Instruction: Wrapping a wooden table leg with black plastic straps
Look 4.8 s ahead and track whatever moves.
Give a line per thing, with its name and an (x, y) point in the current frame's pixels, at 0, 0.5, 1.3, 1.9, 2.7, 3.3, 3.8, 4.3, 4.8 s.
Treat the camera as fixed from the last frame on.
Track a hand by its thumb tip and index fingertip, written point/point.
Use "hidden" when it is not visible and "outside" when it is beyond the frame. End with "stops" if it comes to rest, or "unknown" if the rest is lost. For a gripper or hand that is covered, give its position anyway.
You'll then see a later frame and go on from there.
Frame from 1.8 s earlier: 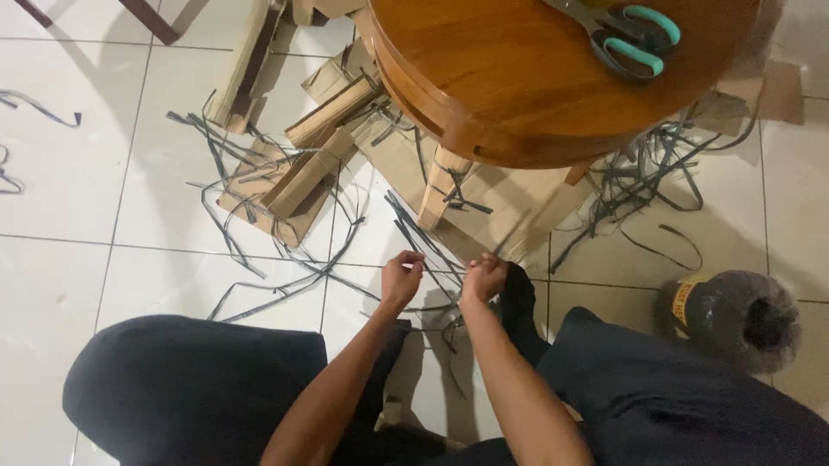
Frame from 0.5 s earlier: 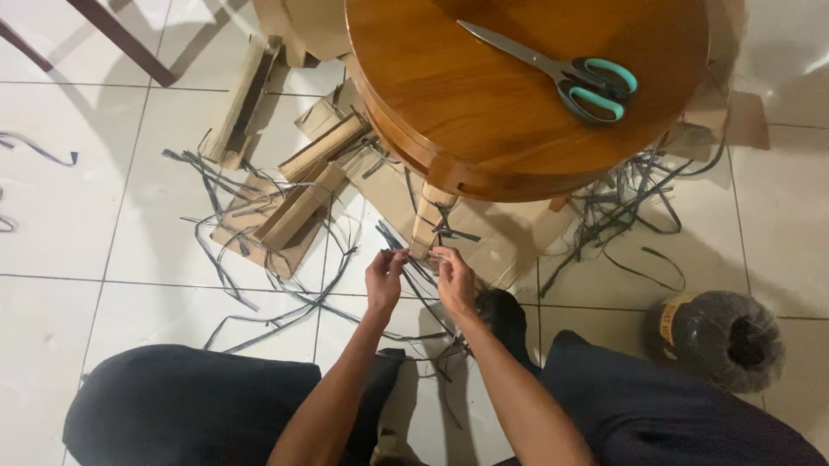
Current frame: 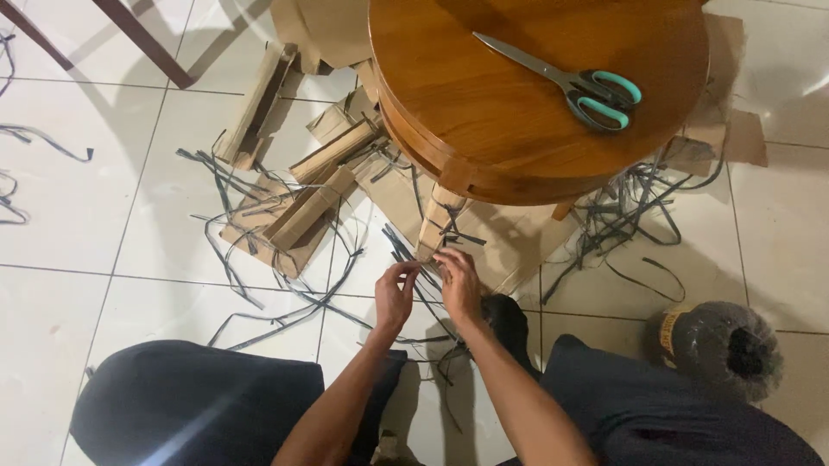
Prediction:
left hand: (417, 270)/(419, 267) (439, 270)/(437, 271) (426, 255)/(429, 248) (424, 269)/(424, 246) (437, 259)/(435, 268) (418, 252)/(420, 256) (408, 249)/(413, 254) (428, 252)/(422, 253) (430, 260)/(428, 258)
right hand: (441, 269)/(433, 257) (434, 257)/(429, 253) (435, 262)/(428, 257) (435, 260)/(432, 256) (438, 269)/(438, 263) (461, 255)/(459, 261) (458, 241)/(461, 251) (448, 257)/(445, 252) (445, 257)/(439, 262)

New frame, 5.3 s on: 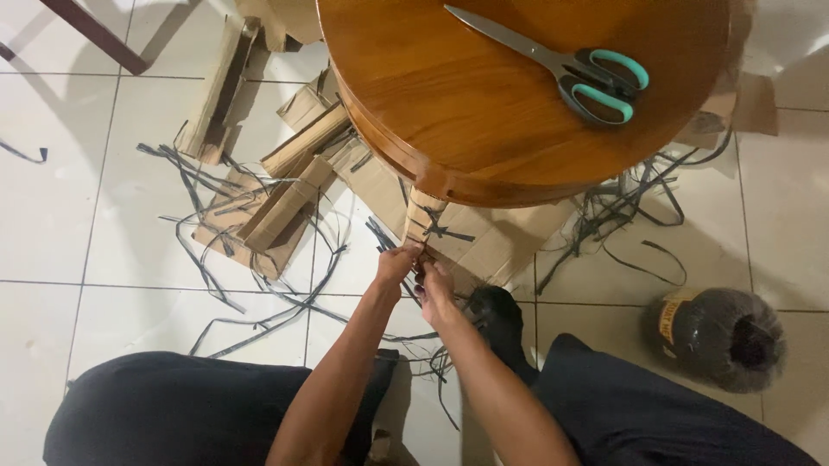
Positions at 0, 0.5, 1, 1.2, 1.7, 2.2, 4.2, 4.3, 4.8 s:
black plastic strap: (417, 252) (424, 251) (423, 250) (423, 247) (423, 246) (422, 244) (430, 241) stops
left hand: (421, 251)/(421, 252) (421, 253)/(423, 256) (421, 254)/(418, 253) (420, 253)/(415, 251) (423, 255)/(420, 251) (413, 247)/(409, 245) outside outside (429, 320)/(428, 318)
right hand: (428, 254)/(423, 263) (429, 248)/(423, 257) (428, 249)/(424, 254) (429, 247)/(427, 253) (429, 246)/(423, 256) (441, 241)/(439, 246) (452, 291)/(448, 289) (443, 295)/(442, 291) (423, 308)/(422, 296)

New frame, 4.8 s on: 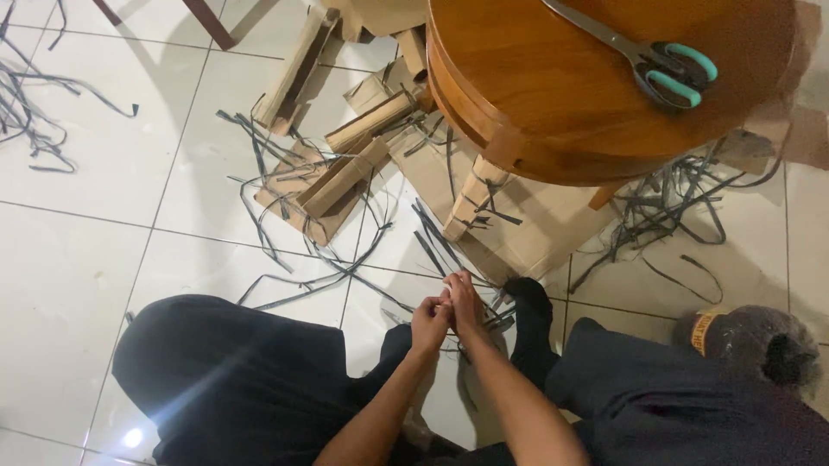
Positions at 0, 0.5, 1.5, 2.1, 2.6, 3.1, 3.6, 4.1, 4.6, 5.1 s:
black plastic strap: (442, 273) (439, 287) (465, 264) (508, 232) (469, 254) (440, 244) (442, 243) (442, 249) (445, 253) (449, 256)
left hand: (449, 305)/(448, 304) (438, 313)/(438, 313) (435, 324)/(433, 292) (371, 254)/(376, 241) (444, 238)/(450, 233) (430, 256)/(430, 263) (432, 260)/(431, 265) (446, 267)/(444, 270) (443, 269)/(439, 273) (371, 255)/(370, 259)
right hand: (445, 293)/(445, 283) (450, 295)/(453, 295) (462, 263)/(456, 267) (514, 234)/(513, 236) (486, 256)/(487, 255) (462, 262)/(464, 266) (456, 254)/(455, 253) (448, 252)/(445, 248) (452, 258)/(443, 252) (454, 255)/(450, 253)

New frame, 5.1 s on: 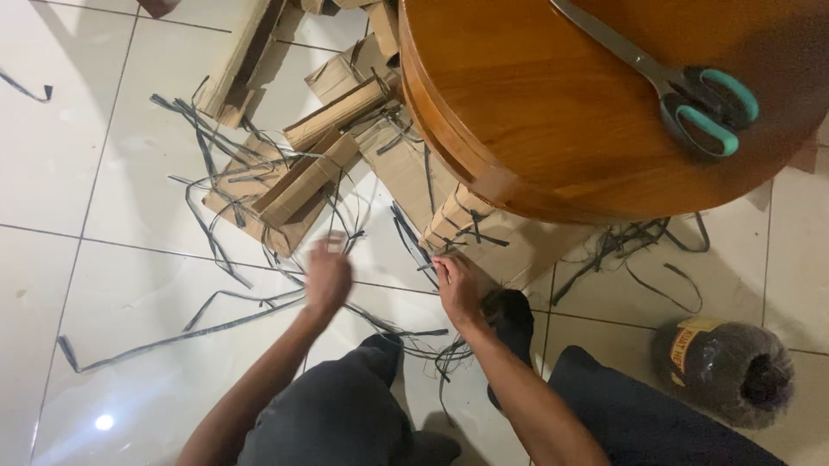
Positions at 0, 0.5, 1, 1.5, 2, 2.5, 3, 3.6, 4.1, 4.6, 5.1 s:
left hand: (340, 261)/(340, 264) (429, 266)/(419, 271) (415, 250)/(414, 256) (393, 242)/(395, 246) (420, 250)/(415, 255) (425, 259)/(421, 257) (423, 256)/(420, 258) (425, 261)/(423, 264) (428, 266)/(425, 264) (423, 267)/(420, 266) (428, 269)/(427, 267)
right hand: (436, 264)/(432, 260) (435, 276)/(434, 266) (433, 263)/(430, 262) (460, 260)/(458, 261) (455, 261)/(455, 260) (432, 266)/(426, 260) (442, 261)/(438, 264) (432, 269)/(421, 273) (440, 262)/(435, 268) (432, 269)/(432, 271) (434, 264)/(437, 265)

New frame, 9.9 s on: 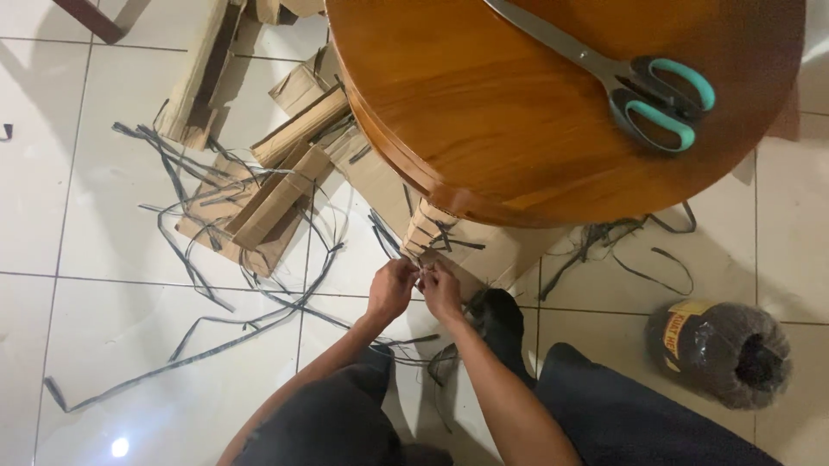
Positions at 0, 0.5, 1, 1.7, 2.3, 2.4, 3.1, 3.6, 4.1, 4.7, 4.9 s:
left hand: (417, 276)/(415, 272) (414, 273)/(414, 272) (400, 265)/(398, 267) (416, 266)/(417, 268) (419, 268)/(418, 268) (420, 270)/(419, 268) (418, 269)/(414, 267) (419, 270)/(414, 267) (420, 268)/(415, 271) (408, 264)/(406, 266) (407, 262)/(405, 264)
right hand: (425, 271)/(423, 276) (441, 270)/(449, 274) (450, 262)/(458, 267) (427, 269)/(429, 269) (422, 274)/(421, 279) (419, 275)/(419, 279) (422, 273)/(420, 276) (422, 271)/(420, 270) (423, 266)/(419, 267) (440, 262)/(428, 268) (441, 263)/(428, 269)

